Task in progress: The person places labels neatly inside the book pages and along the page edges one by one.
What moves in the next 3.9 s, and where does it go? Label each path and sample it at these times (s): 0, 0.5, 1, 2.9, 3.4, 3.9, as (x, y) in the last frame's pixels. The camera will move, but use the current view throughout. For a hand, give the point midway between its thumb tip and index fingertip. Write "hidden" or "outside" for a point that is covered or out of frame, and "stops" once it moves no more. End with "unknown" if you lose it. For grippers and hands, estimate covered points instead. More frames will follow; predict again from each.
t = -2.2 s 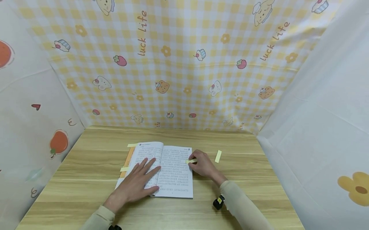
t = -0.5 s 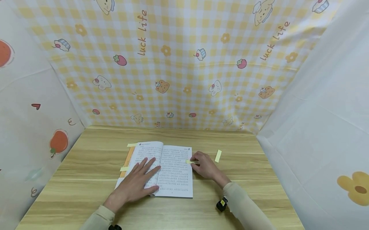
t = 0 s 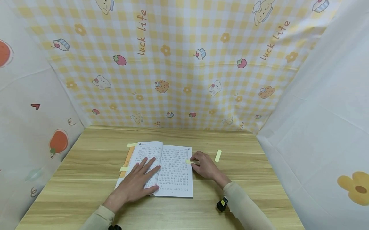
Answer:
right hand: (189, 164) (188, 165) (185, 168) (182, 168) (182, 169) (184, 170)

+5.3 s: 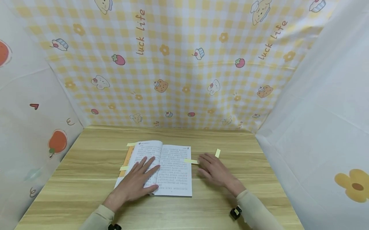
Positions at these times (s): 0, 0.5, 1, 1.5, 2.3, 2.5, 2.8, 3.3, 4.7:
right hand: (196, 166) (195, 172) (188, 184) (184, 189) (184, 190) (184, 190) (184, 190) (186, 191) (185, 186)

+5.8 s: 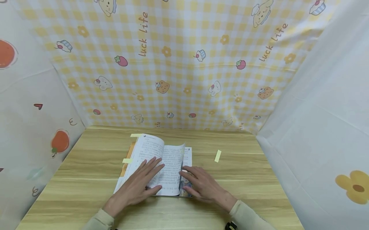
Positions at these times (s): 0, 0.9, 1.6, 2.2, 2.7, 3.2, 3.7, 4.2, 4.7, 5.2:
yellow sticky label: hidden (172, 150) (163, 150) (151, 153) (144, 156) (136, 158) (134, 156) (132, 151) (131, 153) (131, 157)
right hand: (179, 181) (170, 182) (164, 184) (161, 185) (160, 186) (158, 187) (158, 189) (156, 190) (162, 189) (173, 190)

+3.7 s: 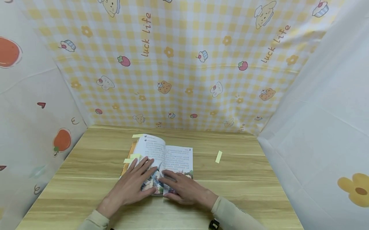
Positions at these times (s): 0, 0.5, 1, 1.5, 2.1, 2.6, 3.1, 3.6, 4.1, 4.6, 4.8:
right hand: (159, 189) (157, 190) (163, 189) (174, 190) (181, 189) (192, 179) (206, 166) (214, 158) (216, 154) stops

